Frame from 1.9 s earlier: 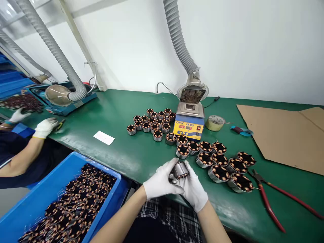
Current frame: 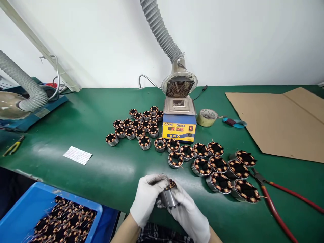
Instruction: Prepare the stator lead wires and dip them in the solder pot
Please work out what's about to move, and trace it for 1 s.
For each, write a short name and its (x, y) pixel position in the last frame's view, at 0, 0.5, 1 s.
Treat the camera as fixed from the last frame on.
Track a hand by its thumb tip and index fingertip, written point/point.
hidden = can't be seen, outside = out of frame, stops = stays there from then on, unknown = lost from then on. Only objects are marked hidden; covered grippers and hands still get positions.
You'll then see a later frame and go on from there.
left hand: (169, 179)/(166, 176) (168, 173)/(169, 174) (164, 177)/(161, 173)
right hand: (172, 189)/(165, 181) (158, 194)/(161, 189) (156, 193)/(162, 188)

